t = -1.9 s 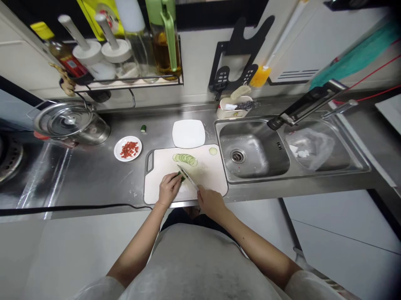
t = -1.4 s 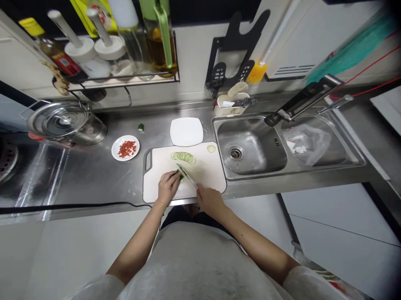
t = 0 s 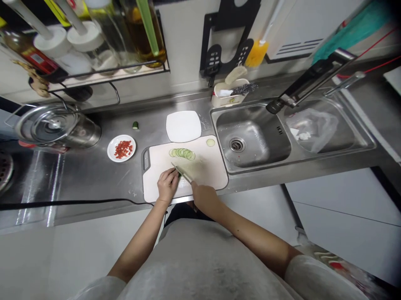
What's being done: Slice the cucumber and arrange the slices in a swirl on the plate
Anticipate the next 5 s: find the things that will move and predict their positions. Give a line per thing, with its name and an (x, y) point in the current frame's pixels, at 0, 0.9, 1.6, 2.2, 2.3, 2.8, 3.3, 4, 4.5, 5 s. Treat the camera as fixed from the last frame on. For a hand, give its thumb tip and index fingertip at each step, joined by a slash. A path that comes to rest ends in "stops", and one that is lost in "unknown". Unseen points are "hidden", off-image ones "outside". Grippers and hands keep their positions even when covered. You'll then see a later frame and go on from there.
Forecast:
large cucumber piece: (177, 172) (178, 172) (178, 173) (178, 172) (178, 172) (178, 172) (178, 172) (177, 174) (172, 176) (154, 169)
left hand: (177, 175)/(179, 173) (177, 175)/(179, 172) (177, 175)/(179, 172) (177, 175)/(179, 172) (177, 174)/(179, 171) (177, 175)/(179, 171) (177, 175)/(178, 171) (179, 179)/(175, 168) (174, 180)/(171, 171) (158, 171)/(150, 165)

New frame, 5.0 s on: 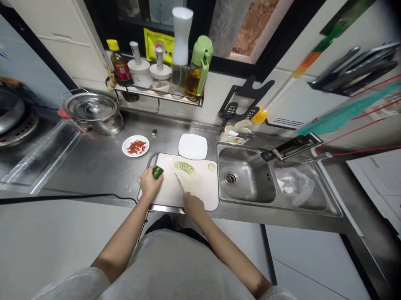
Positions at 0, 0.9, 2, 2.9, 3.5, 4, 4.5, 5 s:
kitchen knife: (181, 185) (195, 191) (192, 193) (186, 194) (186, 195) (189, 199) stops
large cucumber piece: (157, 172) (155, 176) (155, 176) (155, 176) (155, 176) (155, 173) (157, 173) (152, 160)
left hand: (161, 175)/(156, 167) (178, 181)/(180, 175) (171, 184)/(173, 183) (172, 181)/(174, 182) (172, 182)/(174, 182) (170, 180)/(171, 176) (161, 179)/(155, 166) (155, 165)/(148, 154)
right hand: (189, 202)/(187, 198) (196, 201)/(197, 190) (202, 206)/(202, 207) (196, 205)/(195, 204) (195, 207)/(194, 205) (202, 214)/(199, 211) (204, 216)/(201, 214) (204, 215)/(202, 214)

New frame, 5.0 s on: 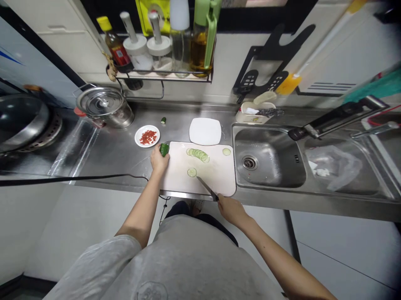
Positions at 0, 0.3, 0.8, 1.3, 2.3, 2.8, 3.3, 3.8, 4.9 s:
kitchen knife: (207, 187) (213, 186) (215, 186) (213, 185) (228, 186) (216, 181) (201, 179) (199, 178) (203, 182)
cucumber slice: (192, 172) (192, 172) (192, 173) (177, 170) (176, 170) hidden hidden hidden hidden
cucumber slice: hidden hidden hidden (206, 159) (207, 159) (193, 170) stops
left hand: (168, 154)/(160, 144) (178, 161)/(175, 154) (188, 173)/(189, 170) (171, 169)/(174, 165) (204, 158)/(207, 158) (189, 169)/(192, 166) (186, 166)/(187, 165) stops
right hand: (221, 202)/(219, 201) (224, 200)/(224, 199) (225, 200)/(224, 198) (223, 197)/(222, 196) (236, 201)/(235, 201) (225, 196)/(224, 194) (211, 191)/(210, 191) (209, 190)/(208, 189) (215, 198)/(212, 195)

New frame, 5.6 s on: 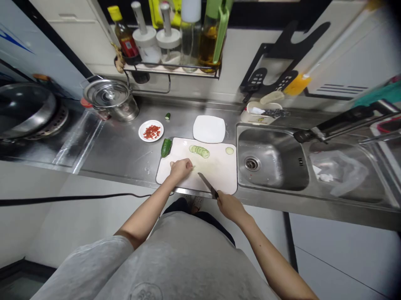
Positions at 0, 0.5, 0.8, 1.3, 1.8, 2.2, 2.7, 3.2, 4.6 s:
kitchen knife: (208, 184) (208, 184) (209, 184) (223, 180) (218, 180) (200, 181) (208, 176) (201, 178) (204, 180)
cucumber slice: (191, 167) (177, 166) (177, 166) (177, 166) (177, 166) hidden hidden hidden hidden
cucumber slice: hidden hidden (205, 154) (205, 154) (205, 153) (189, 166) (193, 168) stops
left hand: (192, 167)/(190, 168) (175, 164)/(175, 164) (174, 164)/(174, 163) (205, 154)/(206, 150) (200, 152)/(203, 152) (184, 164)/(186, 163) (187, 163)/(191, 162) (186, 164)/(189, 166) (188, 165)/(190, 166)
right hand: (220, 198)/(215, 195) (219, 197)/(216, 195) (220, 197)/(217, 196) (230, 195)/(231, 192) (226, 195)/(226, 194) (207, 193)/(207, 195) (216, 190)/(216, 190) (209, 190)/(208, 189) (216, 196)/(211, 192)

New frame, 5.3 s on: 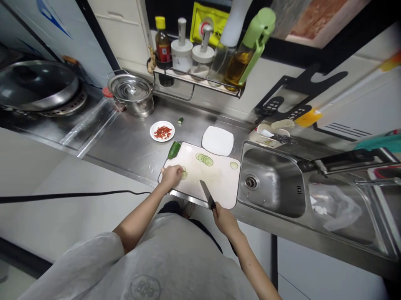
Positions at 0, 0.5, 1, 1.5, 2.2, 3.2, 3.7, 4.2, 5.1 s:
kitchen knife: (208, 194) (208, 194) (208, 195) (222, 192) (221, 192) (202, 186) (201, 187) (202, 188) (206, 197)
cucumber slice: (209, 162) (209, 162) (209, 162) (210, 162) (202, 172) (196, 175) (196, 175) (196, 175) (183, 175)
left hand: (180, 173)/(183, 172) (178, 168)/(180, 167) (182, 167)/(181, 166) (209, 162)/(211, 158) (200, 168)/(201, 166) (191, 169)/(193, 171) (191, 169)/(193, 171) (191, 169)/(192, 171) (181, 172)/(182, 171)
right hand: (216, 209)/(214, 206) (215, 209)/(213, 204) (215, 209)/(212, 204) (225, 209)/(225, 205) (225, 209)/(225, 206) (208, 198)/(207, 198) (208, 199)/(205, 198) (210, 205)/(206, 201) (214, 211)/(211, 207)

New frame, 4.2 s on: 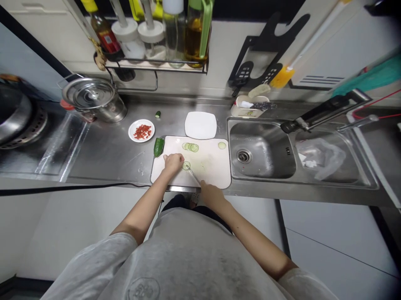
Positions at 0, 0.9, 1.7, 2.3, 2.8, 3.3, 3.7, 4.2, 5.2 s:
kitchen knife: (195, 177) (202, 183) (211, 176) (213, 177) (203, 177) (195, 173) (196, 173) (195, 173) (199, 177)
cucumber slice: (187, 165) (174, 169) (171, 165) hidden hidden hidden hidden hidden hidden
cucumber slice: (195, 148) (195, 148) (195, 148) (194, 154) (187, 165) stops
left hand: (180, 161)/(183, 162) (171, 167)/(172, 165) (192, 149)/(194, 144) (190, 152)/(193, 150) (182, 161)/(185, 162) stops
right hand: (206, 190)/(202, 188) (212, 195)/(209, 191) (219, 190)/(218, 187) (223, 190)/(221, 188) (213, 187)/(212, 187) (204, 184)/(204, 184) (205, 184)/(204, 183) (204, 183)/(204, 182) (213, 193)/(208, 188)

